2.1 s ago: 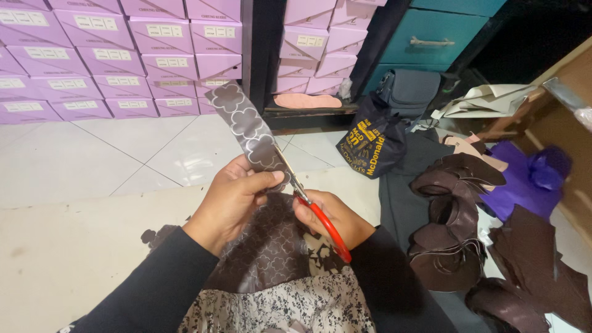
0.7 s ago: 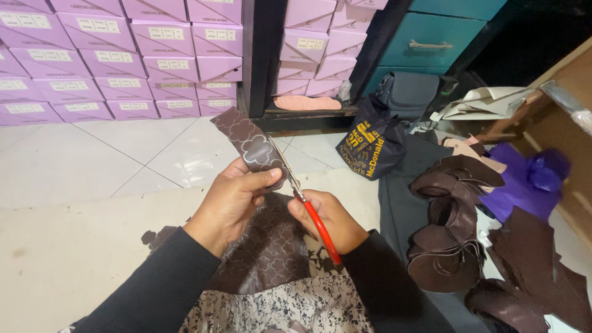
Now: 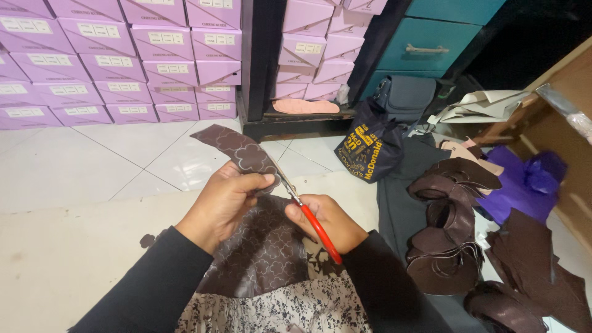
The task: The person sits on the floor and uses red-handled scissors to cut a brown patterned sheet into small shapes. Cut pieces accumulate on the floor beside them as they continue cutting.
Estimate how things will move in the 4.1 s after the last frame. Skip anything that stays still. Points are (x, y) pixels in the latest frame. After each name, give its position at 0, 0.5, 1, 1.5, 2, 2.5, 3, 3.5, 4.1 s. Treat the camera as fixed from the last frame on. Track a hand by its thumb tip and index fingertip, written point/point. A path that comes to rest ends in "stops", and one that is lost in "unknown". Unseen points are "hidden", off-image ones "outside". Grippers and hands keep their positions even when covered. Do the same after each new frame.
small brown flower-patterned piece: (242, 154) (256, 143) (262, 146) (265, 143) (269, 141) (276, 148) stops
left hand: (268, 176)/(263, 168) (267, 166)/(264, 160) (271, 171)/(271, 162) (266, 172)/(265, 160) (265, 171)/(263, 157) (270, 164)/(275, 167) (274, 166)/(276, 170) (266, 169)/(270, 167) (264, 164)/(272, 162)

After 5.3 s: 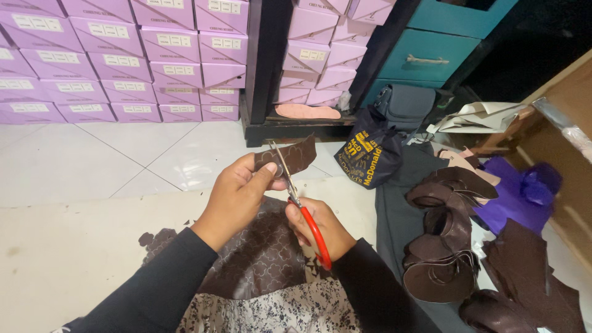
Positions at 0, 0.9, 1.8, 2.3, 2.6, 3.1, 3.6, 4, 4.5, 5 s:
small brown flower-patterned piece: (287, 158) (292, 165) (293, 168) (295, 168) (297, 170) (298, 165) (291, 162) (293, 159) (292, 169) (291, 160)
left hand: (273, 167)/(283, 163) (275, 171)/(288, 171) (278, 180)/(277, 175) (281, 180)/(279, 177) (279, 183)/(274, 177) (281, 179)/(275, 176) (284, 182)/(284, 180) (282, 180)/(281, 180) stops
right hand: (290, 204)/(296, 225) (292, 209)/(293, 225) (292, 212)/(289, 224) (296, 219)/(293, 227) (293, 222)/(295, 227) (296, 217)/(295, 223) (296, 210)/(294, 221) (295, 207)/(295, 223) (294, 214)/(295, 225) (294, 208)/(294, 223)

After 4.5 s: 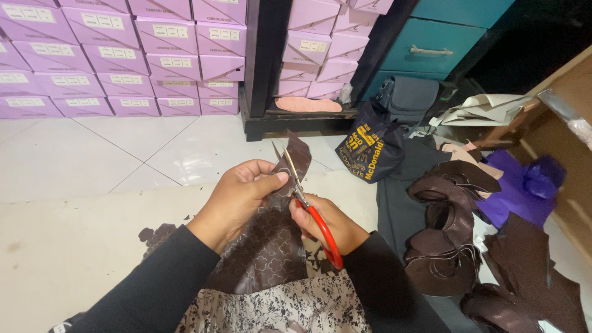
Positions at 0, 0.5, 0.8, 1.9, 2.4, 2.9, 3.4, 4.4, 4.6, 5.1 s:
small brown flower-patterned piece: (292, 164) (292, 154) (292, 155) (290, 160) (288, 161) (278, 166) (285, 155) (276, 168) stops
left hand: (283, 176)/(284, 176) (282, 172)/(283, 173) (282, 174)/(283, 175) (277, 172)/(282, 175) (275, 170)/(279, 175) (272, 174)/(274, 178) (281, 167)/(285, 164) (276, 166)/(278, 176) stops
right hand: (295, 209)/(296, 221) (295, 203)/(295, 219) (294, 209)/(294, 219) (295, 210)/(302, 222) (294, 207)/(300, 223) (293, 214)/(300, 227) (293, 194)/(294, 217) (295, 200)/(285, 220) (292, 202)/(285, 222) (289, 200)/(290, 222)

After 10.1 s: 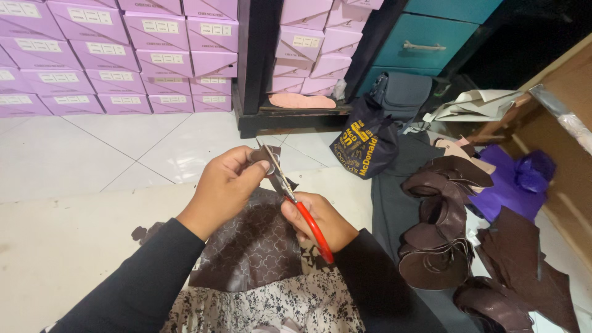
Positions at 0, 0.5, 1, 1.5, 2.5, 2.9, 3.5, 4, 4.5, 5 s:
small brown flower-patterned piece: (265, 160) (264, 161) (268, 166) (271, 166) (276, 171) (278, 174) (277, 174) (275, 172) (273, 171) (270, 173)
left hand: (264, 165)/(271, 169) (263, 163)/(270, 168) (266, 171)/(270, 174) (272, 171)/(274, 174) (278, 176)/(274, 179) (280, 172)/(276, 177) (279, 173)/(279, 175) (276, 170)/(276, 173) (274, 170)/(274, 170) (270, 168)/(274, 171)
right hand: (285, 202)/(293, 222) (284, 201)/(292, 222) (286, 206)/(288, 223) (290, 202)/(294, 220) (294, 206)/(292, 221) (289, 198)/(289, 214) (293, 207)/(290, 219) (290, 199)/(280, 212) (287, 200)/(293, 217) (288, 204)/(296, 220)

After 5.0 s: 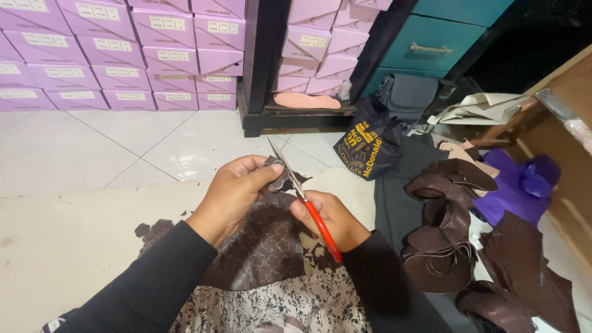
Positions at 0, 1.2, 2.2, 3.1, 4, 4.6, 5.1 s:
small brown flower-patterned piece: (276, 172) (266, 163) (267, 168) (265, 171) (266, 171) (263, 169) (266, 166)
right hand: (294, 204)/(301, 220) (288, 201)/(298, 220) (293, 204)/(297, 222) (290, 208)/(284, 217) (291, 206)/(298, 223) (291, 208)/(289, 222) (291, 205)/(291, 221)

